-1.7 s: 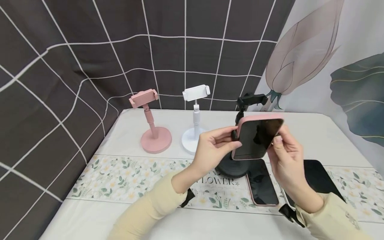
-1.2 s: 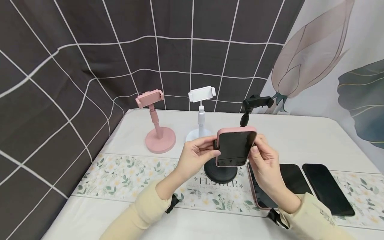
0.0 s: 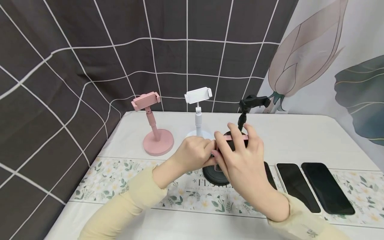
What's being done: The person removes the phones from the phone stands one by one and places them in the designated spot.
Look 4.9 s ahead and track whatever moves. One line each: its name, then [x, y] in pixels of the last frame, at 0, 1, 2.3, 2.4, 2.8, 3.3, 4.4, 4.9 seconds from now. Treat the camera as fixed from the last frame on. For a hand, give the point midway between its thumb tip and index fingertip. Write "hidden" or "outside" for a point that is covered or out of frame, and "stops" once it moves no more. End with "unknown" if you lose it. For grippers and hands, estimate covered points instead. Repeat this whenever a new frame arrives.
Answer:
phone in pink case: [231, 141] [225, 160] [224, 162] [225, 162] [225, 162] [224, 163] [240, 173] [283, 168]
black phone stand with hinged arm: [214, 168] [214, 165] [217, 160] [217, 160] [217, 160] [216, 161] [221, 158] [222, 157]
left hand: [220, 151] [215, 153] [218, 154] [219, 154] [219, 156] [217, 157] [218, 156] [229, 146]
right hand: [219, 141] [221, 136] [227, 147] [228, 147] [228, 147] [228, 148] [254, 148] [302, 142]

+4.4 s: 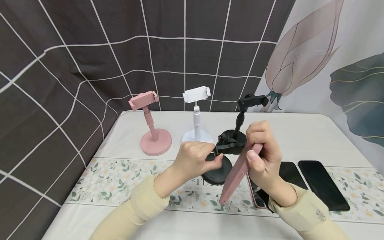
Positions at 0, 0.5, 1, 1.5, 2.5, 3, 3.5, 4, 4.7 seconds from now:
phone in pink case: [240, 172] [282, 167] [279, 151] [296, 138] [341, 158] [350, 172] [359, 185] [353, 188] [353, 187]
left hand: [217, 155] [228, 146] [234, 149] [234, 148] [236, 146] [236, 146] [237, 146] [237, 145] [242, 144]
right hand: [254, 147] [301, 141] [298, 124] [301, 111] [329, 136] unknown

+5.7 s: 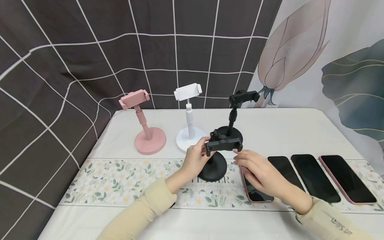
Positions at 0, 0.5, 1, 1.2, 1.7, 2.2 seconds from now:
black phone stand with hinged arm: [216, 153] [232, 146] [267, 135] [271, 132] [277, 124] [276, 122]
left hand: [216, 145] [231, 136] [270, 127] [277, 123] [279, 115] [281, 114]
right hand: [242, 167] [234, 189] [229, 205] stops

